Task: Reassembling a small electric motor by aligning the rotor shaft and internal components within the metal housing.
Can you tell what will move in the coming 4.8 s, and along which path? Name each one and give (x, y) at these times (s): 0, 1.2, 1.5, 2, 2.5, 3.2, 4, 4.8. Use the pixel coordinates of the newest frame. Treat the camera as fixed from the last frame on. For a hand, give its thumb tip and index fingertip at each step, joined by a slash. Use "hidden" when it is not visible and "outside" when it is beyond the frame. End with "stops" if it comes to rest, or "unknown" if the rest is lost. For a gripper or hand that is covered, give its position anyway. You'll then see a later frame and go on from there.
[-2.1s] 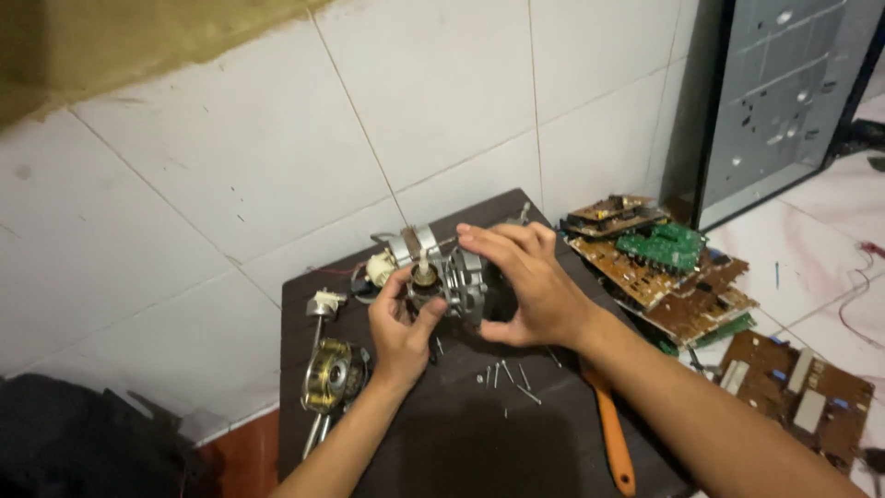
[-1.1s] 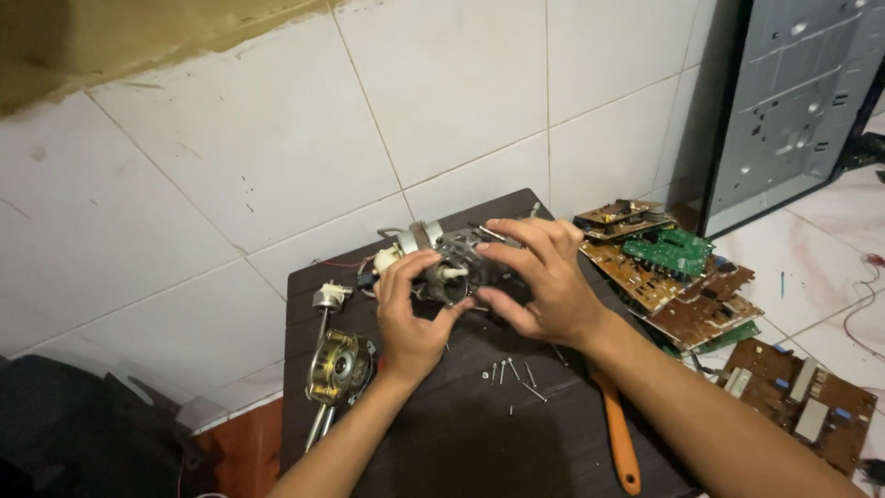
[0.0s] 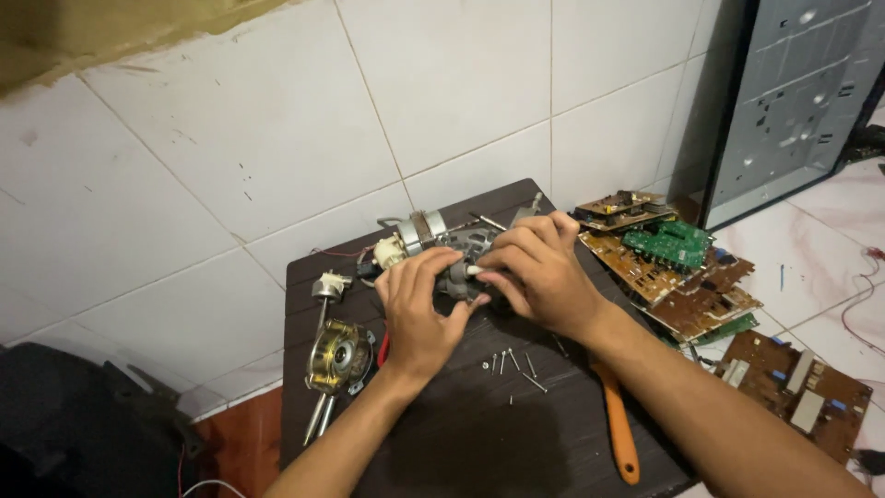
left hand: (485, 297)/(461, 255) (480, 300)/(463, 257) (485, 302)/(465, 260) (491, 306)/(464, 262) (493, 305)/(466, 260) (493, 305)/(466, 262) (477, 289)/(437, 248) (450, 277)/(437, 245)
right hand: (474, 272)/(489, 266) (481, 276)/(491, 262) (479, 265)/(506, 269) (478, 266)/(502, 272) (481, 263)/(499, 269) (477, 268)/(505, 278) (505, 272)/(511, 243) (468, 331)/(490, 207)

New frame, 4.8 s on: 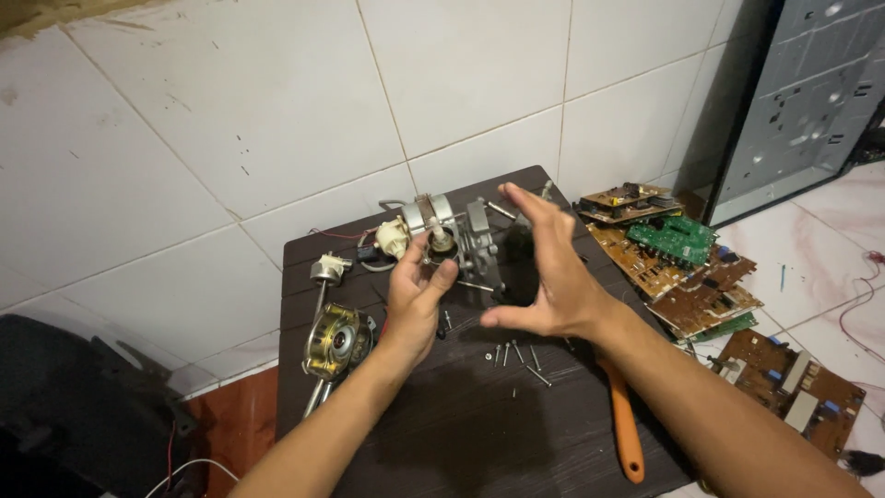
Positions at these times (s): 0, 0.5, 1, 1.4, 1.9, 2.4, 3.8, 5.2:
grey metal motor end housing with white gear shaft: (470, 246) (477, 254) (485, 257) (481, 268) (454, 268) (468, 267) (468, 248) (449, 257)
left hand: (458, 263)/(446, 230) (470, 272)/(456, 235) (477, 280)/(462, 239) (455, 262)/(469, 234) (417, 257)/(453, 251) (421, 252)/(465, 248) (493, 286)/(432, 245) (485, 288)/(449, 247)
right hand: (476, 320)/(505, 191) (482, 318)/(507, 187) (482, 309)/(505, 194) (486, 327)/(515, 189) (509, 299)/(532, 189) (475, 328)/(500, 210) (486, 282)/(488, 205) (542, 217)/(554, 156)

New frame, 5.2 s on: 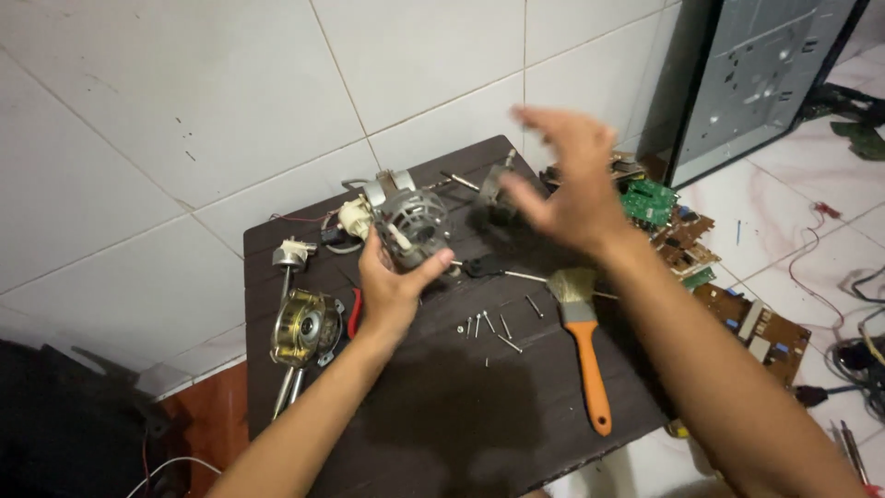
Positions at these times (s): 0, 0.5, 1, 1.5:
left hand: (452, 260)/(413, 220) (408, 251)/(394, 215) (418, 258)/(398, 221) (443, 266)/(418, 231)
right hand: (506, 183)/(512, 117) (845, 319)/(845, 310) outside (721, 440)/(743, 409)

